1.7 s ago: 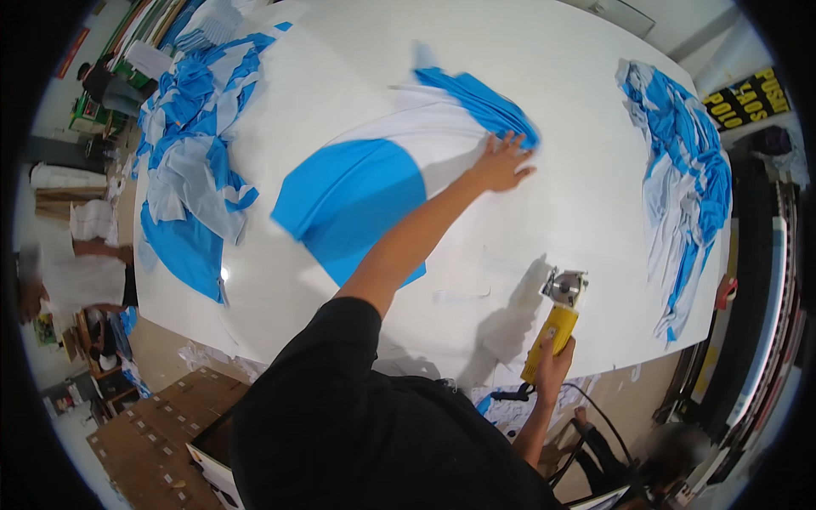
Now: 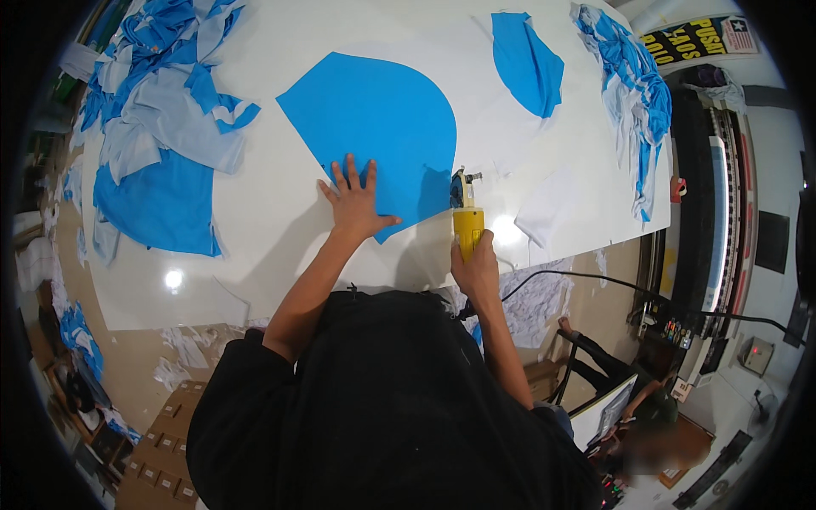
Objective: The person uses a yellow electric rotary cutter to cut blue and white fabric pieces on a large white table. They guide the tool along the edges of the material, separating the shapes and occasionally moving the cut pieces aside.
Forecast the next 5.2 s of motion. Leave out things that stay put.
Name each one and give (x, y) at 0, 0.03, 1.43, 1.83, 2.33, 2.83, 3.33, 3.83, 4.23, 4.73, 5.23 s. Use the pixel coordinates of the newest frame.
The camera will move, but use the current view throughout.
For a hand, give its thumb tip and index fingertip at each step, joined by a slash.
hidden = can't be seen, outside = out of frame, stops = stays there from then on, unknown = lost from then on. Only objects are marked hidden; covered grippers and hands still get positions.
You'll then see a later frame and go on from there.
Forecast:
yellow electric rotary cutter: (468, 222) (467, 219) (468, 98) (452, 79) (429, 59) (402, 51) (375, 47) (351, 36) (418, 92) (463, 165) (431, 150)
blue fabric sleeve piece: (376, 134) (375, 133) (379, 130) (380, 130) (380, 130) (374, 135) (369, 140) (365, 145) (307, 192) (310, 215) (315, 218)
left hand: (396, 224)/(369, 163) (397, 224)/(369, 163) (411, 207)/(357, 169) stops
right hand: (457, 244)/(478, 239) (457, 240)/(478, 235) (475, 122)/(488, 106) (467, 101)/(474, 81) (451, 79)/(451, 56) (430, 66)/(422, 43) (400, 61)/(396, 39) (368, 53)/(369, 30) (435, 108)/(439, 87) (482, 183)/(482, 159) (447, 169)/(454, 146)

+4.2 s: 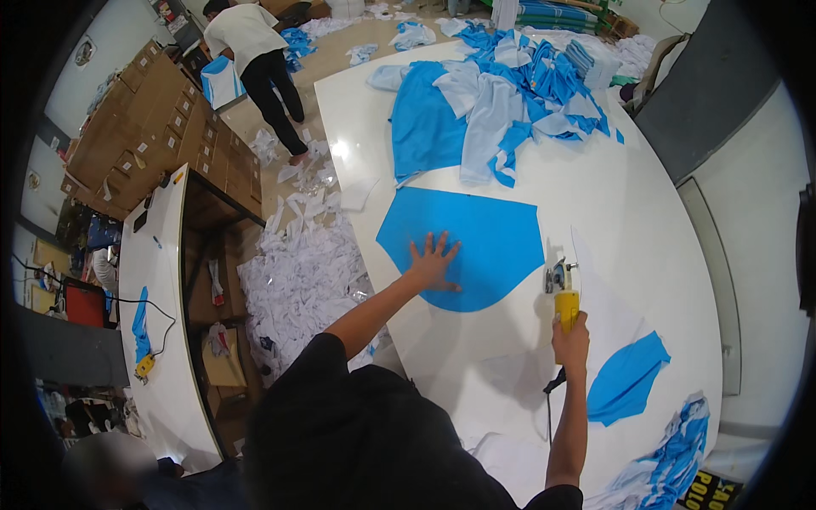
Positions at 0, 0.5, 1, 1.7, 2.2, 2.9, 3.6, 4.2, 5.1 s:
yellow electric rotary cutter: (565, 303) (520, 362) (524, 331) (531, 301) (536, 270) (554, 316) (544, 473) (552, 445) (456, 390)
blue fabric sleeve piece: (462, 245) (444, 250) (445, 255) (444, 255) (444, 255) (446, 252) (437, 85) stops
blue fabric sleeve piece: (627, 380) (627, 380) (627, 380) (627, 380) (627, 380) (627, 380) (611, 383) (454, 246) (477, 262)
white fabric offcut: (599, 329) (599, 329) (599, 329) (599, 329) (599, 329) (599, 329) (580, 339) (552, 218) (551, 218)
left hand: (453, 290)/(456, 241) (430, 306)/(444, 248) (423, 307)/(445, 250) unknown
right hand: (557, 322)/(576, 318) (510, 383)/(531, 376) (512, 349)/(533, 348) (519, 320)/(540, 319) (526, 287)/(546, 288) (543, 320)/(552, 335) (535, 472)/(530, 477) (539, 450)/(544, 453) (435, 396)/(456, 406)

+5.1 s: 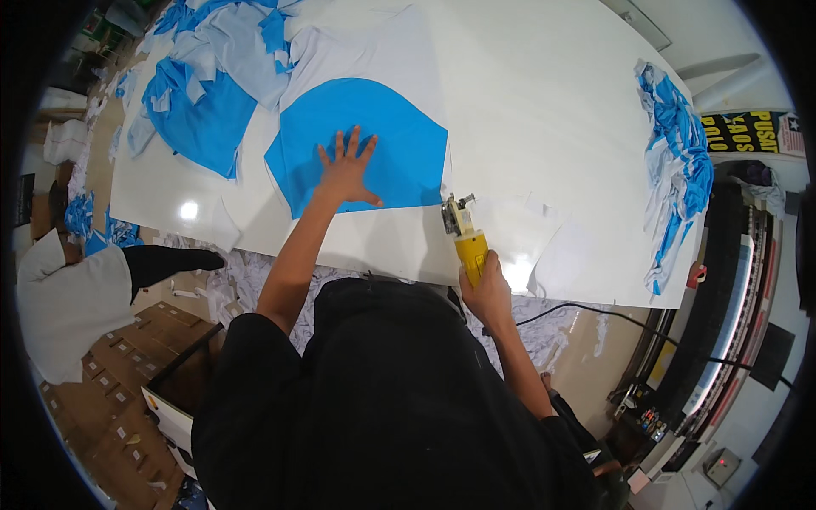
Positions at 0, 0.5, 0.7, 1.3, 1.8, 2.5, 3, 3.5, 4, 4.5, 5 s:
yellow electric rotary cutter: (471, 247) (467, 234) (465, 223) (466, 184) (475, 179) (562, 245) (518, 228) (497, 218) (500, 204) (523, 168) (542, 142)
blue fabric sleeve piece: (360, 144) (358, 144) (358, 144) (356, 145) (353, 146) (402, 105) (465, 90) stops
white fabric offcut: (376, 51) (376, 51) (376, 51) (376, 51) (376, 51) (506, 62) (566, 112) stops
right hand: (464, 270)/(486, 257) (460, 257)/(483, 243) (458, 247)/(481, 234) (456, 207)/(480, 201) (468, 201)/(490, 196) (555, 259)/(564, 258) (508, 249)/(528, 246) (480, 236)/(502, 239) (481, 217)/(503, 225) (508, 180)/(528, 189) (531, 155)/(551, 159)

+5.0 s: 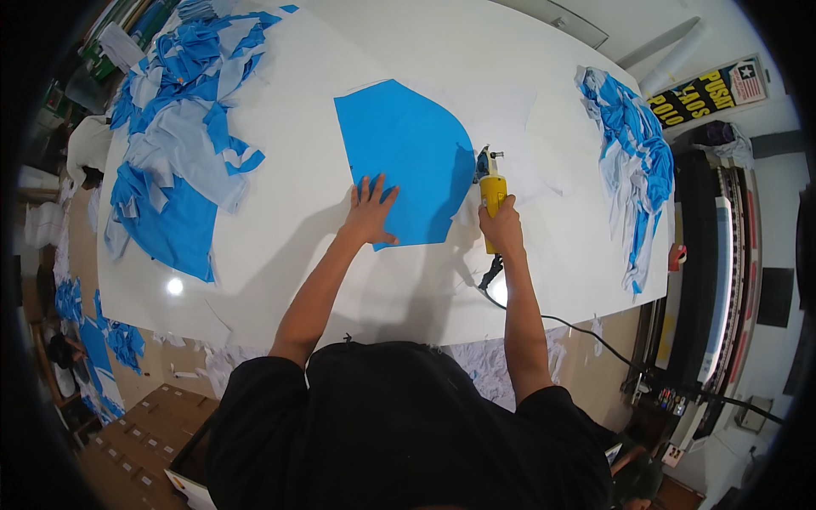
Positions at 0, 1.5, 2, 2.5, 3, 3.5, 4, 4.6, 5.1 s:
yellow electric rotary cutter: (492, 191) (455, 114) (435, 99) (415, 87) (410, 84) (454, 197) (437, 174) (418, 139) (414, 131)
blue fabric sleeve piece: (405, 159) (403, 158) (377, 172) (353, 185) (332, 197) (327, 197) (320, 198) stops
left hand: (395, 245)/(395, 189) (423, 230)/(387, 184) unknown
right hand: (483, 208)/(503, 205) (483, 131)/(487, 111) (469, 114)/(468, 95) (442, 102)/(443, 80) (432, 100)/(442, 84) (470, 221)/(480, 201) (446, 201)/(459, 184) (419, 164)/(433, 147) (403, 154)/(424, 138)

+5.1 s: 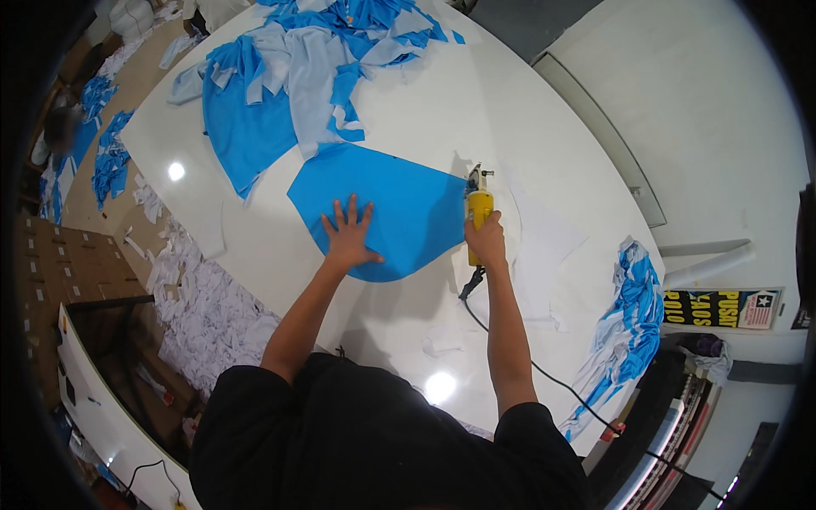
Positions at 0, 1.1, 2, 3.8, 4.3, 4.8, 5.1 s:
yellow electric rotary cutter: (479, 207) (542, 372) (548, 397) stops
blue fabric sleeve piece: (379, 208) (225, 84) hidden hidden hidden hidden hidden
white fabric offcut: (542, 255) (404, 245) (461, 325) hidden hidden hidden hidden
large blue and white printed jersey sheet: hidden hidden (640, 337) (612, 215) (524, 266) (562, 131) (603, 85)
left hand: (380, 265)/(369, 205) (398, 202)/(384, 160) (345, 316)/(338, 306) unknown
right hand: (468, 220)/(490, 219) (537, 364)/(533, 367) (543, 396)/(534, 408) unknown

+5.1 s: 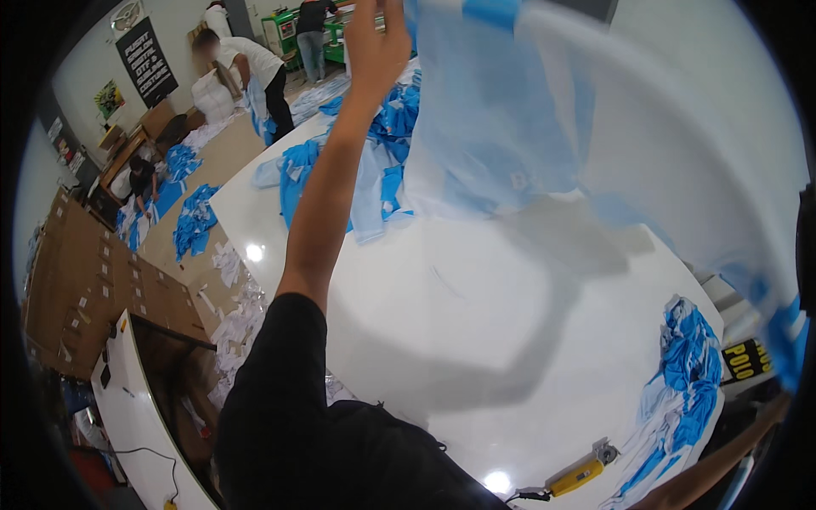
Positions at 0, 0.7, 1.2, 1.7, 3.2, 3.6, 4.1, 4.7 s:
yellow electric rotary cutter: (580, 473) (580, 473) (580, 473) (580, 473) (563, 473) (512, 461) (456, 437) (467, 420)
large blue and white printed jersey sheet: (574, 140) (571, 277) (557, 282) (547, 292) (589, 336) (531, 302) (517, 305) hidden
left hand: (404, 1)/outside (456, 297)/(460, 287) (438, 293)/(430, 252) (437, 323)/(426, 276) (496, 412)/(540, 399) (446, 344)/(457, 300) (429, 358)/(449, 308) unknown
right hand: (744, 369)/(748, 354) (654, 399)/(671, 383) (580, 395)/(599, 386) (565, 407)/(584, 397) (562, 475)/(552, 471) (499, 465)/(503, 469) (436, 447)/(464, 449) (446, 428)/(468, 433)

